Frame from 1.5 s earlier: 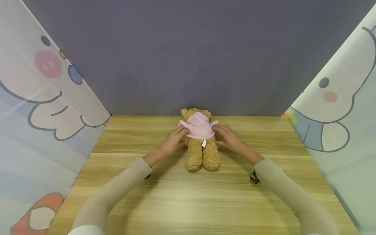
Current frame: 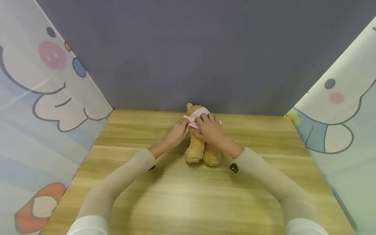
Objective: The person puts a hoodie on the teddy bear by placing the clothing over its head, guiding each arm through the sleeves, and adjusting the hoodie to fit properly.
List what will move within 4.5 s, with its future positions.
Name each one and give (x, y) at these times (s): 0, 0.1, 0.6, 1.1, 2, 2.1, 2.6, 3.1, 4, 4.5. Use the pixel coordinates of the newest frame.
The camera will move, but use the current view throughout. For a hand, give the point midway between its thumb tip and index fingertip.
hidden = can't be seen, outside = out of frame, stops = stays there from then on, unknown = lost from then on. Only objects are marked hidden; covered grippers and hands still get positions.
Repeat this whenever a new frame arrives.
small pink hoodie: (198, 117) (198, 117) (197, 119) (198, 121) (197, 124) (198, 125) (197, 125) (197, 125) (198, 120) (198, 121)
left hand: (189, 126) (190, 126) (193, 132) (194, 134) (187, 130) (188, 131) (184, 135) (184, 136) (190, 135) (187, 130)
right hand: (195, 128) (196, 128) (199, 127) (199, 129) (198, 134) (199, 136) (199, 139) (199, 139) (204, 129) (206, 128)

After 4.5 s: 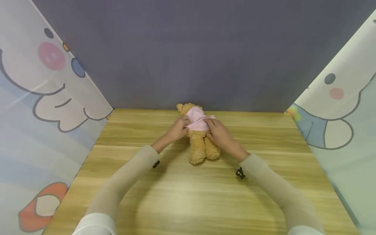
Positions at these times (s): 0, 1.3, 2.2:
brown teddy bear: (199, 132) (189, 135) (192, 135)
small pink hoodie: (197, 119) (189, 126) (192, 127)
left hand: (187, 129) (172, 139) (191, 141)
right hand: (205, 126) (203, 132) (193, 110)

